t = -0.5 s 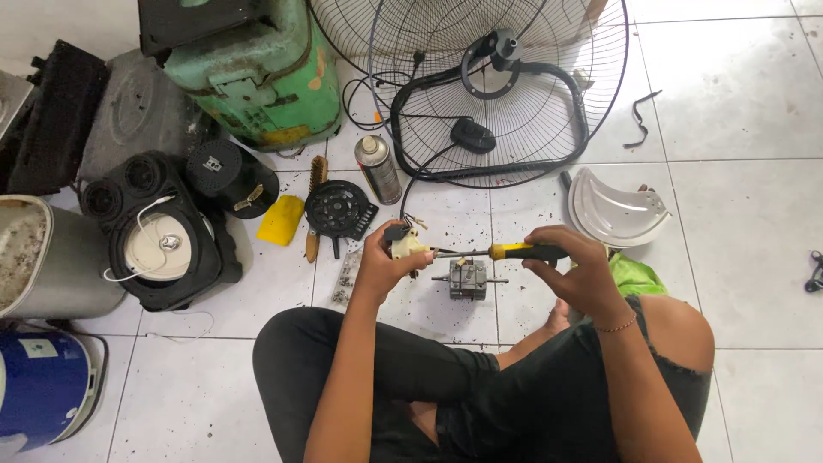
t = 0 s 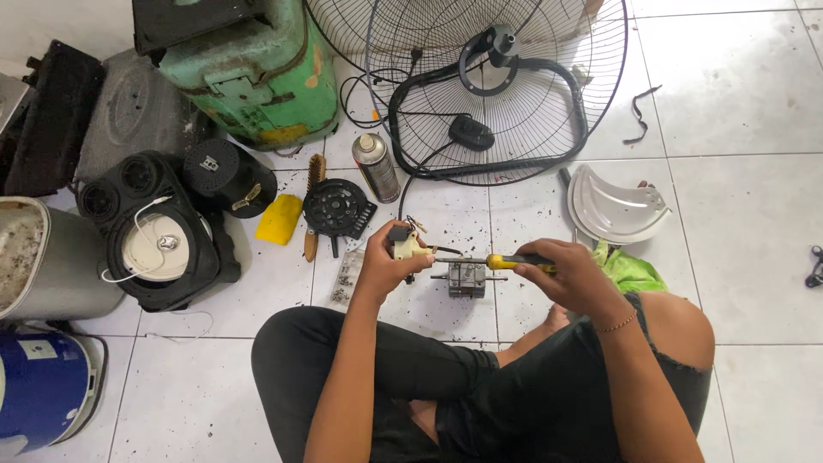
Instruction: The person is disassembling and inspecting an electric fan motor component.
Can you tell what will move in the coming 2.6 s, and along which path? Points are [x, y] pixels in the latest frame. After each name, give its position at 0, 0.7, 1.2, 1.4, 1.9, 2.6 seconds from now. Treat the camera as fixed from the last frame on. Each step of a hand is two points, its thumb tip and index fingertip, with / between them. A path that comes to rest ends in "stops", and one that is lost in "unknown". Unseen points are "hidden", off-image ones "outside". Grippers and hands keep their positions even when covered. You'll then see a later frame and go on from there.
left hand: [434, 258]/[415, 235] [427, 241]/[411, 239] stops
right hand: [517, 270]/[516, 254] [506, 279]/[511, 253] [507, 278]/[510, 257] [510, 278]/[508, 262] [510, 274]/[505, 260] [503, 280]/[504, 260]

